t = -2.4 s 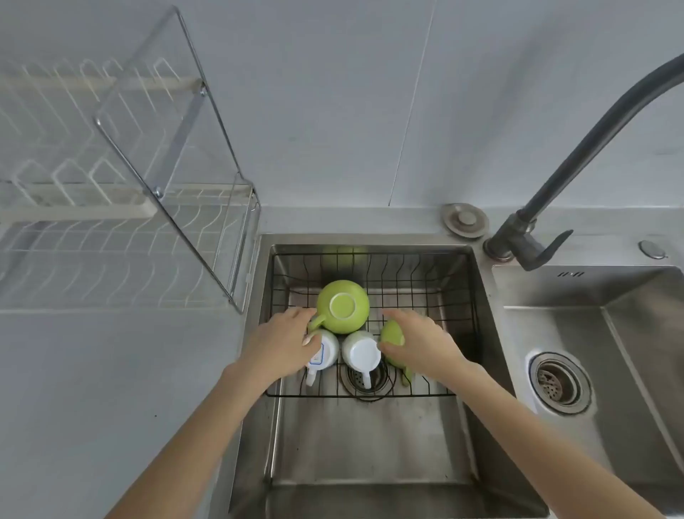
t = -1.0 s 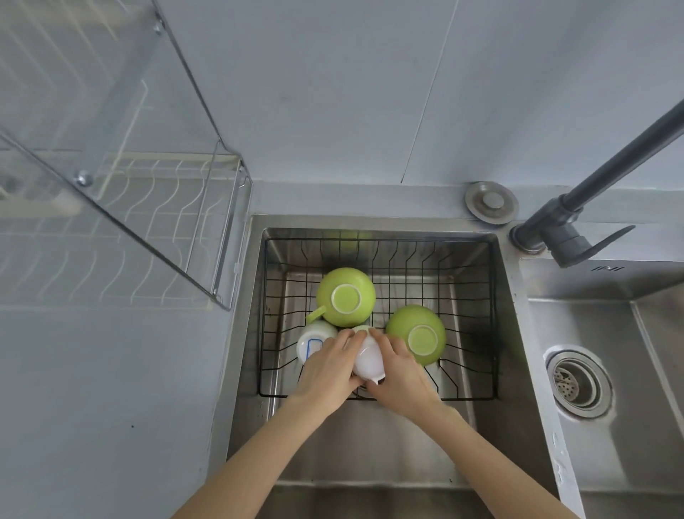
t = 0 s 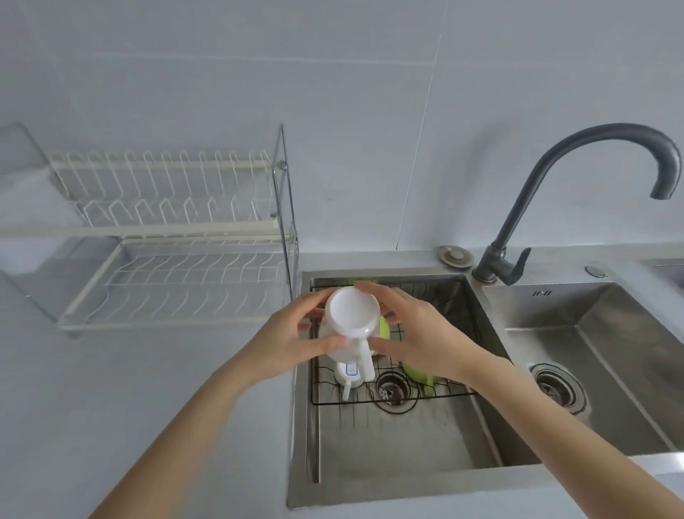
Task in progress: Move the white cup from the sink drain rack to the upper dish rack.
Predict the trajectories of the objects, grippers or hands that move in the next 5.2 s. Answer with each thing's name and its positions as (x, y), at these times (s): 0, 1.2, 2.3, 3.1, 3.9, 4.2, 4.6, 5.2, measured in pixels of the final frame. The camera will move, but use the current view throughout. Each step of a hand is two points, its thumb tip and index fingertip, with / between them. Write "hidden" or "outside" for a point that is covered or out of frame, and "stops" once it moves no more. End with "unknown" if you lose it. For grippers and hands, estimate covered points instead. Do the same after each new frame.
plain white cup: (351, 324) (216, 145) (233, 191) stops
left hand: (357, 343)/(349, 290) (214, 144)/(220, 115) (225, 187)/(233, 168) (215, 150)/(217, 118) (348, 265)/(350, 216) (356, 317)/(355, 272) (351, 371)/(350, 332) (342, 377)/(346, 349)
right hand: (362, 339)/(348, 277) (224, 153)/(223, 102) (232, 191)/(232, 157) (239, 156)/(230, 119) (374, 266)/(371, 212) (384, 318)/(381, 273) (370, 364)/(367, 330) (355, 375)/(356, 349)

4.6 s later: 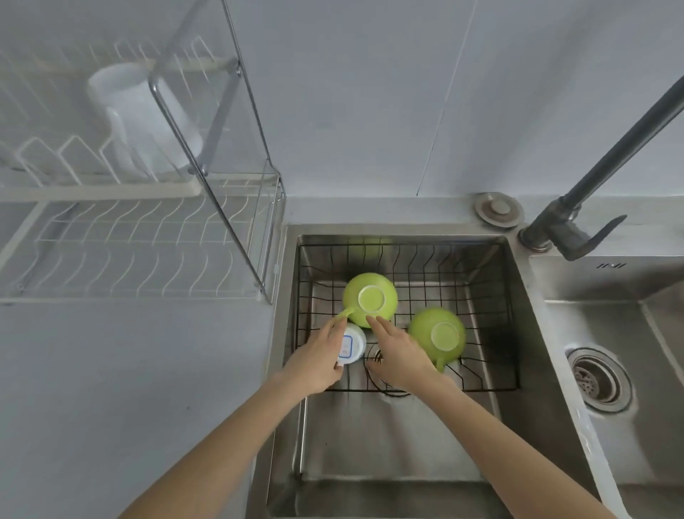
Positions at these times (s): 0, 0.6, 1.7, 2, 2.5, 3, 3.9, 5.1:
white cup with blue label: (349, 344) (345, 348) (356, 359) (310, 343) (72, 210) outside (51, 124) (41, 127)
left hand: (341, 364)/(345, 313) (333, 360)/(342, 325) (342, 400)/(362, 312) (277, 398)/(288, 275) outside outside outside outside
right hand: (365, 357)/(367, 310) (350, 357)/(354, 323) (359, 404)/(359, 323) (315, 398)/(310, 290) (31, 236)/(11, 85) outside (11, 116)/(38, 79) outside

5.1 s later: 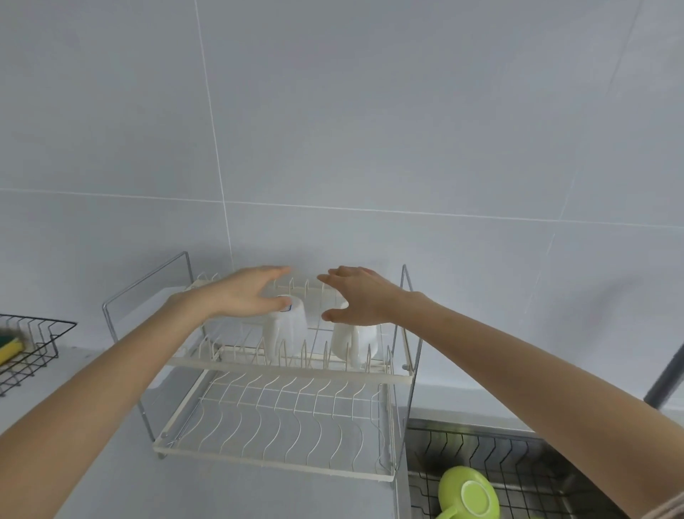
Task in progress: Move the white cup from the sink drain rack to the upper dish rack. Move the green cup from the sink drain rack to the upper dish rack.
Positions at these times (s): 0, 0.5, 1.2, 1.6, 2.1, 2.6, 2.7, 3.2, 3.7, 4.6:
left hand: (294, 300)/(293, 263) (432, 337)/(422, 274) (575, 471)/(554, 399) outside/(545, 456) outside/(522, 504) outside outside outside/(538, 512) outside outside/(347, 495)
right hand: (325, 310)/(320, 269) (460, 338)/(459, 276) (605, 475)/(591, 411) outside/(584, 467) outside outside outside (588, 516)/(585, 496) outside/(589, 508) outside/(404, 487)

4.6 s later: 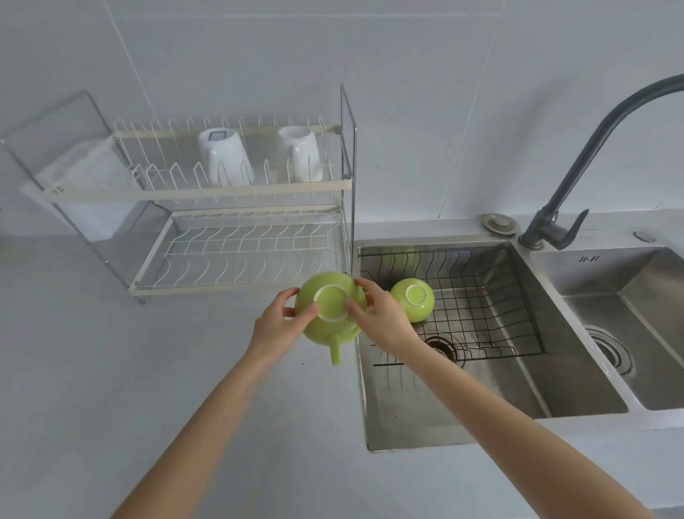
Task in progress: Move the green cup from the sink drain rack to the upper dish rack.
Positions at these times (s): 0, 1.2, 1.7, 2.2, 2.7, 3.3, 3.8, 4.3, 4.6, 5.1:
green cup with handle: (330, 308) (300, 250) stops
left hand: (321, 301)/(305, 286) (289, 234)/(282, 240) (296, 242)/(281, 232) (290, 267)/(281, 247) (356, 304)/(353, 276) (420, 297)/(411, 272) (421, 293)/(412, 277) (412, 283)/(396, 281) (412, 285)/(397, 283) (423, 282)/(405, 277)
right hand: (339, 297)/(351, 275) (303, 242)/(315, 227) (298, 243)/(312, 229) (309, 275)/(317, 244) (381, 322)/(387, 282) (430, 315)/(439, 281) (430, 309)/(439, 295) (425, 300)/(430, 301) (427, 300)/(432, 303) (446, 292)/(440, 295)

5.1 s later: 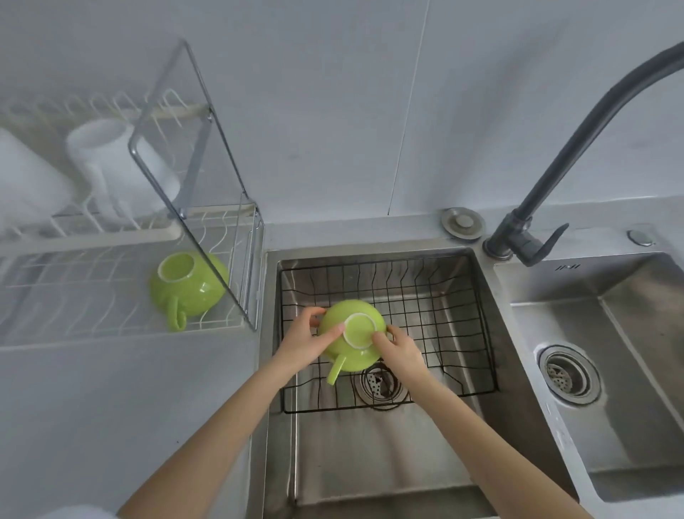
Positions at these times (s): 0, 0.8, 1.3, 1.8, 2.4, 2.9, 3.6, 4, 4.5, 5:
green cup with handle: (188, 284) (188, 284) (188, 284) (188, 284) (188, 284) (188, 284) (174, 284) (177, 283) (173, 285) (175, 288)
green cup with handle: (352, 335) (242, 425) (147, 399) (71, 311) (73, 292) (73, 293) (93, 291) (113, 291) (111, 291) (88, 299)
left hand: (345, 324)/(329, 308) (230, 456)/(210, 376) (126, 426)/(111, 350) (71, 345)/(51, 274) (67, 318)/(60, 264) (67, 320)/(57, 267) (99, 305)/(73, 259) (117, 305)/(97, 256) (117, 305)/(95, 256) (104, 317)/(77, 266)
right hand: (374, 335)/(372, 331) (255, 417)/(282, 379) (130, 421)/(187, 343) (64, 324)/(113, 262) (62, 294)/(103, 266) (74, 294)/(104, 258) (158, 303)/(178, 253) (163, 302)/(183, 251) (162, 303)/(180, 252) (144, 315)/(163, 256)

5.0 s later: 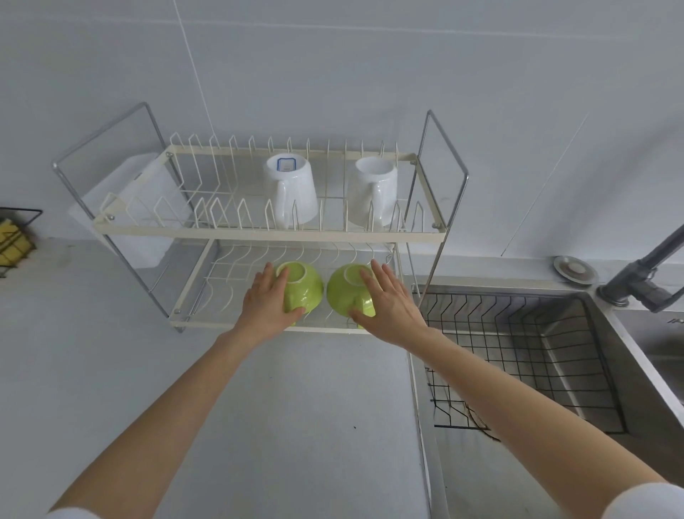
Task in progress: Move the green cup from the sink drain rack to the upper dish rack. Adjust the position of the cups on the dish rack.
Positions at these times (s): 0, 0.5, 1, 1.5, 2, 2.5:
white cup with blue label: (290, 189) (290, 189) (290, 189) (290, 189) (305, 190) (321, 192)
left hand: (303, 307)/(284, 264) (319, 313)/(309, 266) (324, 241)/(317, 201) (304, 182)/(294, 143) (315, 185)/(306, 150) (336, 188)/(326, 148)
right hand: (349, 307)/(362, 263) (359, 323)/(366, 263) (385, 269)/(388, 208) (378, 188)/(379, 142) (367, 188)/(364, 163) (367, 187)/(364, 166)

